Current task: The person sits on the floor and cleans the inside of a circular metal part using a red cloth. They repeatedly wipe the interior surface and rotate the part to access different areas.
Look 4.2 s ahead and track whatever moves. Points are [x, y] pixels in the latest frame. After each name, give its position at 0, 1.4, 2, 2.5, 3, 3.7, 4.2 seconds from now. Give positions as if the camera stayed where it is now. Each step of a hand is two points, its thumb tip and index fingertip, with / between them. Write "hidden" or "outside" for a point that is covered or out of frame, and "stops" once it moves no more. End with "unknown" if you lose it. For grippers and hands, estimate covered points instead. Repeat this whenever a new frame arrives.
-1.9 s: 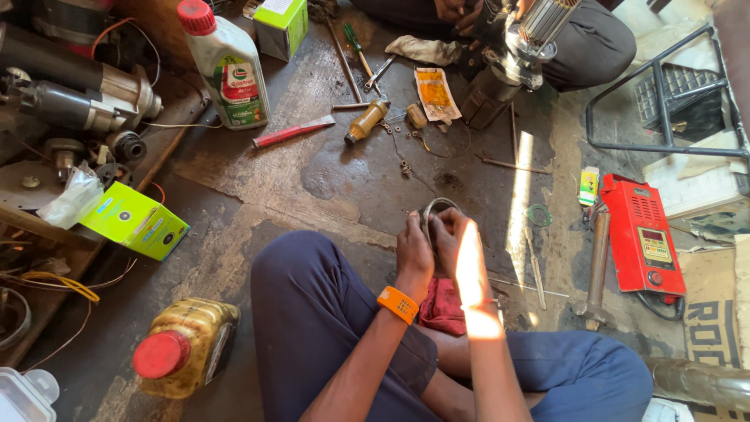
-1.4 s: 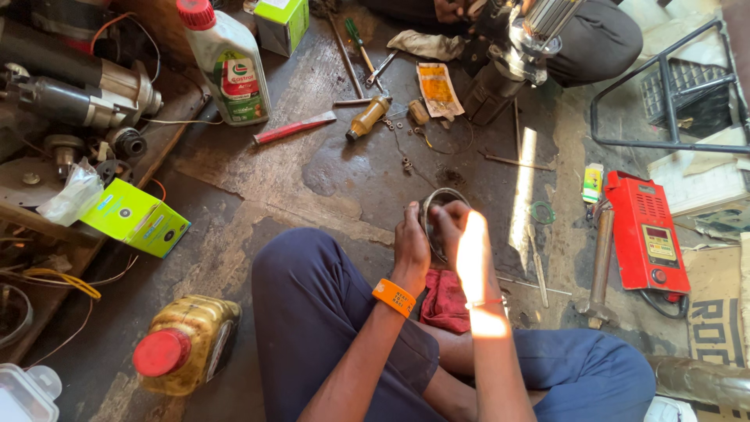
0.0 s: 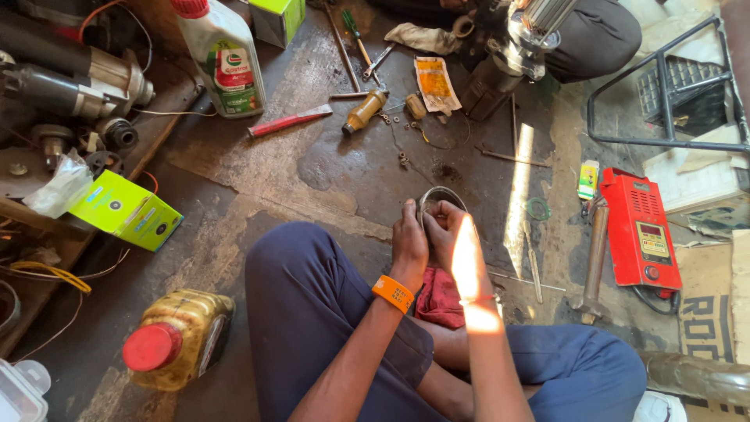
round metal end cap: [442, 216] [437, 221] [443, 218] [441, 217] [443, 215] [442, 213] [449, 234]
left hand: [406, 203]/[431, 218] [403, 207]/[427, 219] [407, 200]/[432, 211] [407, 206]/[430, 214] [411, 204]/[430, 216] [418, 204]/[429, 220] [419, 211]/[443, 218]
right hand: [424, 216]/[425, 224] [425, 214]/[425, 222] [434, 207]/[433, 218] [432, 209]/[432, 217] [434, 206]/[431, 215] [433, 208]/[432, 217] [482, 232]/[474, 239]

